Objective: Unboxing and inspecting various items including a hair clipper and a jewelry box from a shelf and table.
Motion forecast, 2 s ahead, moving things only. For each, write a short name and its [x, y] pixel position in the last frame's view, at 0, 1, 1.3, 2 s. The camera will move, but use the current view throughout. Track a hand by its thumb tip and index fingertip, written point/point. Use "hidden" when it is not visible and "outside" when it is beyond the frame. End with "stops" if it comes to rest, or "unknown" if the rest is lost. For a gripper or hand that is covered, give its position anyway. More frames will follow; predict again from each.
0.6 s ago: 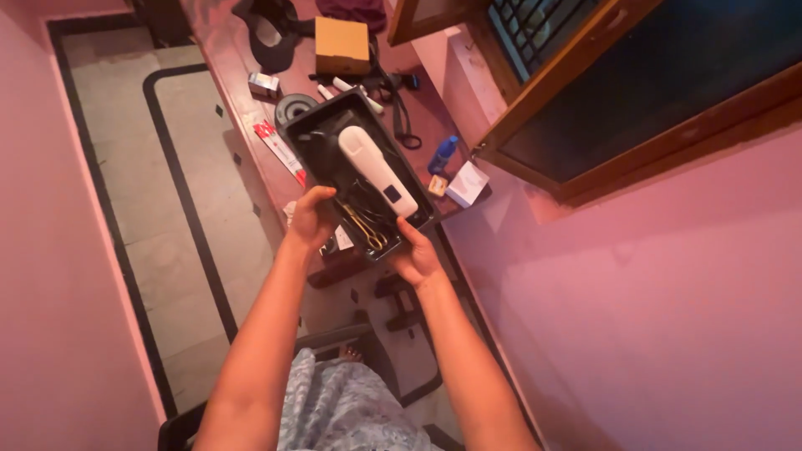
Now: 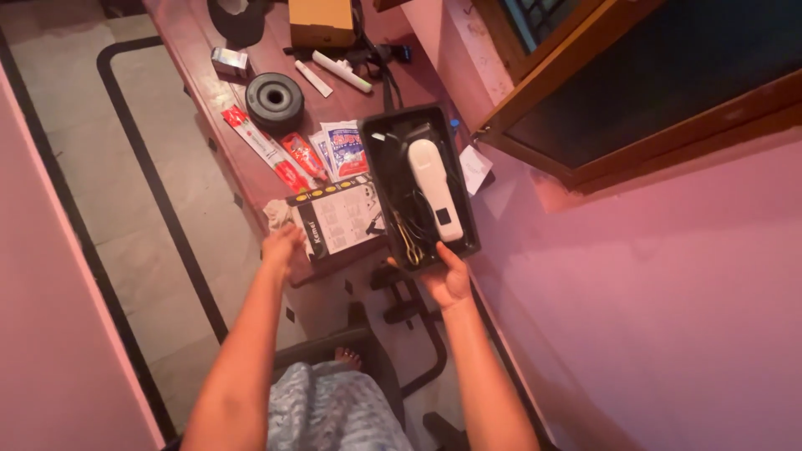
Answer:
black tray holding white hair clipper and scissors: [419, 188] [439, 193] [441, 188] [377, 221]
Kemei hair clipper box: [341, 218] [339, 197] [267, 178] [203, 210]
left hand: [298, 230]/[296, 222] [308, 211]/[304, 208] [201, 204]/[189, 193] [100, 224]/[107, 217]
right hand: [441, 241]/[419, 226] [458, 242]/[439, 227] [468, 234]/[451, 218] [439, 237]/[420, 226]

